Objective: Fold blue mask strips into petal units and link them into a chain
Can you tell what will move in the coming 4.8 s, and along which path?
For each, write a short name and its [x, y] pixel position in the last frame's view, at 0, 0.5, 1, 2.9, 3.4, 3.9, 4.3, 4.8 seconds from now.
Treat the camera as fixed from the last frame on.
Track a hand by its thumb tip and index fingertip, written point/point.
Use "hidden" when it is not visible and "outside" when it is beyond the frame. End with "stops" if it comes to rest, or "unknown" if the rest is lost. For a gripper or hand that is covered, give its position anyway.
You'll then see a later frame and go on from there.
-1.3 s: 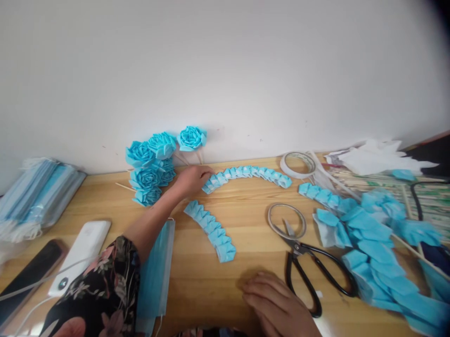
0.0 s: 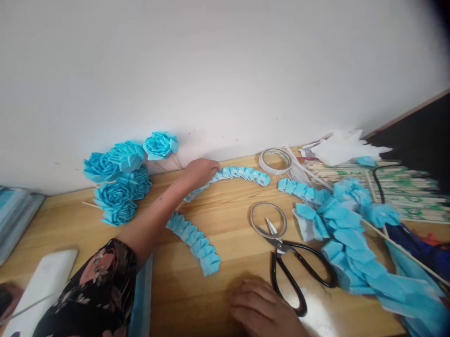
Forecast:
long blue petal chain: [229, 172] [229, 172] [229, 172] [229, 172] [229, 172] [229, 172] [220, 177] [217, 179]
left hand: [214, 168]/[220, 171] [229, 161]/[234, 163] [239, 168]/[241, 171] [244, 237]/[250, 235] [238, 241]/[247, 235] [242, 270]/[253, 262] [233, 222]/[237, 222] [243, 221]/[243, 218]

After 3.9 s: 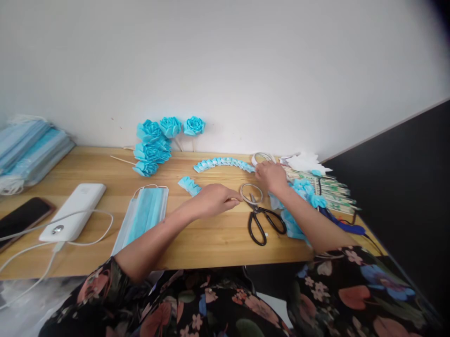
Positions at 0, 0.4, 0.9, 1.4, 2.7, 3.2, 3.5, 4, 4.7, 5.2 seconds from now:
long blue petal chain: [225, 161] [221, 167] stops
single folded blue petal: hidden hidden hidden hidden [246, 184] [245, 186] [245, 189] [243, 187] [245, 187] [261, 179]
left hand: [237, 201]/[243, 203] [234, 181]/[235, 185] [238, 186]/[238, 187] [234, 188]/[235, 190] [236, 183]/[234, 186] [235, 184]/[238, 185] [237, 190]/[239, 189] [235, 190]/[235, 193] [236, 192]/[234, 196] [236, 191]/[237, 193]
right hand: [258, 171]/[258, 171] [252, 175]/[251, 177] [248, 183]/[248, 185] [248, 183]/[248, 186] [251, 179]/[253, 183] [252, 184]/[250, 186] [250, 188]/[248, 189] [244, 193]/[244, 191] [246, 190]/[249, 194] [260, 179]/[262, 184]

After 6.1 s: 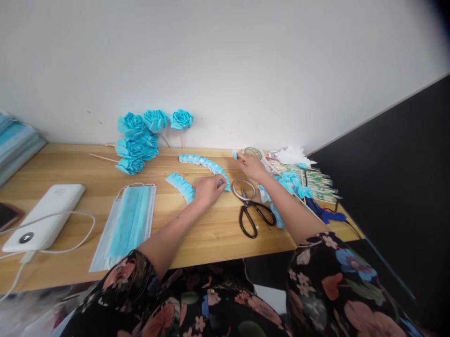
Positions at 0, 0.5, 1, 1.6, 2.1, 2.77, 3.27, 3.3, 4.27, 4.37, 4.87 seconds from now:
long blue petal chain: [209, 165] [206, 164] [205, 164] [204, 164] [202, 163] [203, 163] [208, 163] [208, 163] [198, 161] stops
single folded blue petal: [236, 155] [231, 154] [237, 144] [230, 148] [229, 151] [230, 157] [230, 162] [229, 163] [235, 164] [233, 166] [228, 169]
left hand: [224, 185]/[225, 185] [224, 185]/[225, 185] [224, 185]/[225, 186] [223, 186]/[224, 186] [226, 182]/[225, 185] [226, 182]/[227, 180] [223, 184]/[226, 185] [223, 184]/[226, 186] [225, 164]/[225, 163] [225, 165]/[225, 163] [221, 168]/[221, 170]
right hand: [241, 163]/[235, 160] [235, 154]/[237, 157] [238, 146]/[244, 154] [238, 153]/[232, 152] [237, 152]/[232, 152] unknown

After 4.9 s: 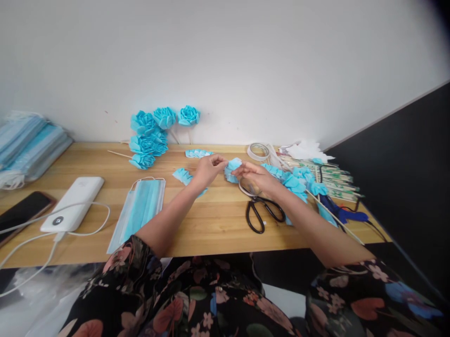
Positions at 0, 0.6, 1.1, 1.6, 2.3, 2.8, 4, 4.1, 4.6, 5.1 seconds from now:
single folded blue petal: [234, 164] [231, 163] [227, 164] [225, 164] [233, 163] [242, 152] [245, 152] [245, 150] [248, 156] [248, 156]
left hand: [228, 162]/[227, 165] [225, 161]/[223, 161] [225, 164]/[224, 159] [221, 163]/[220, 158] [222, 162]/[222, 157] [208, 155]/[210, 155] [200, 154]/[205, 153] [200, 153]/[205, 153] [197, 153]/[203, 152] [189, 152]/[196, 147]
right hand: [243, 176]/[234, 169] [244, 171]/[232, 168] [240, 174]/[228, 167] [242, 168]/[235, 153] [238, 166]/[232, 156] [246, 154]/[244, 142] [249, 149]/[247, 140] [248, 151]/[246, 137] [216, 175]/[213, 172] [200, 198]/[199, 201]

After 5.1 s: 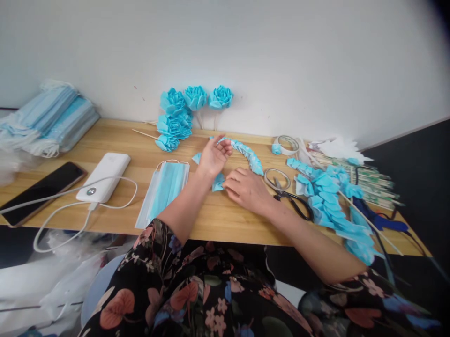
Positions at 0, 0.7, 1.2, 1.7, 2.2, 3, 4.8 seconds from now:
long blue petal chain: [243, 149] [243, 149] [243, 149] [243, 149] [243, 149] [239, 149] [334, 195]
short blue petal chain: [217, 183] [217, 183] [217, 183] [217, 183] [217, 183] [216, 175] [211, 157]
left hand: [218, 137]/[226, 132] [216, 183]/[221, 183] [211, 195]/[212, 197] [204, 193]/[211, 193] [199, 149]/[195, 158] [200, 153]/[200, 157] [190, 142]/[188, 141]
right hand: [228, 185]/[225, 189] [237, 198]/[228, 193] [238, 201]/[227, 195] [255, 180]/[243, 175] [227, 133]/[221, 134] [214, 135]/[213, 138] [345, 115]/[342, 98]

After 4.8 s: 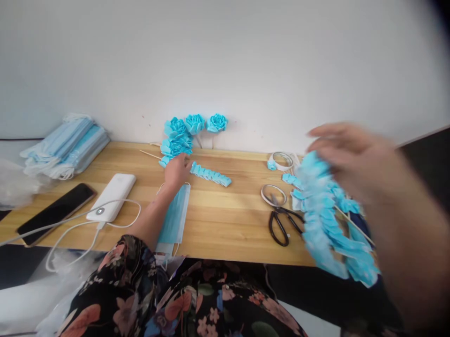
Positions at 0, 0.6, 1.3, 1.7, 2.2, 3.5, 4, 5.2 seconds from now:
long blue petal chain: [318, 215] [253, 219] [255, 217] [252, 216] [251, 216] [250, 218] [252, 222] [241, 213]
short blue petal chain: [210, 175] [212, 175] [210, 175] [209, 174] [209, 175] [209, 174] [208, 175] [210, 166]
left hand: [191, 162]/[189, 160] [197, 163]/[200, 160] [220, 192]/[222, 188] [220, 191]/[221, 191] [220, 191]/[221, 191] [220, 191]/[224, 189] [220, 191]/[224, 189] [210, 173]/[220, 178]
right hand: [315, 149]/[311, 135] [245, 178]/[239, 173] [239, 181]/[235, 177] [234, 180]/[233, 177] [234, 180]/[233, 177] [244, 176]/[233, 174] [241, 181]/[228, 184] [227, 168]/[229, 166]

